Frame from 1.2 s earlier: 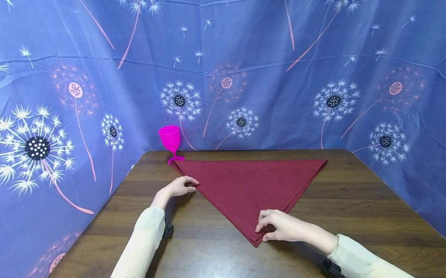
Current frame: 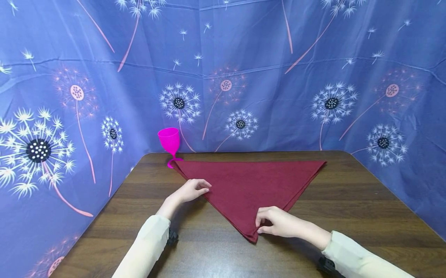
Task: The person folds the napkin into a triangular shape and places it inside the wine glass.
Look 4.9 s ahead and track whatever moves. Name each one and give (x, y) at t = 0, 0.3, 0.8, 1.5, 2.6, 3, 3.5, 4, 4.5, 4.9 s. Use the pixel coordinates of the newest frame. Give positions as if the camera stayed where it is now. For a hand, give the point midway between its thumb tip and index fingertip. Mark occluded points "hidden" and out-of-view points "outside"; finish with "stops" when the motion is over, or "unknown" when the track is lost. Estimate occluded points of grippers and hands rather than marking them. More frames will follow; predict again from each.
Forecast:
left hand: (213, 190) (224, 196) (235, 206) (243, 225) (241, 227) (241, 226) (241, 226) (240, 224) (241, 220) (244, 219)
right hand: (263, 233) (262, 231) (262, 226) (263, 225) (262, 224) (263, 228) (265, 228) (266, 225) (269, 223) (269, 222)

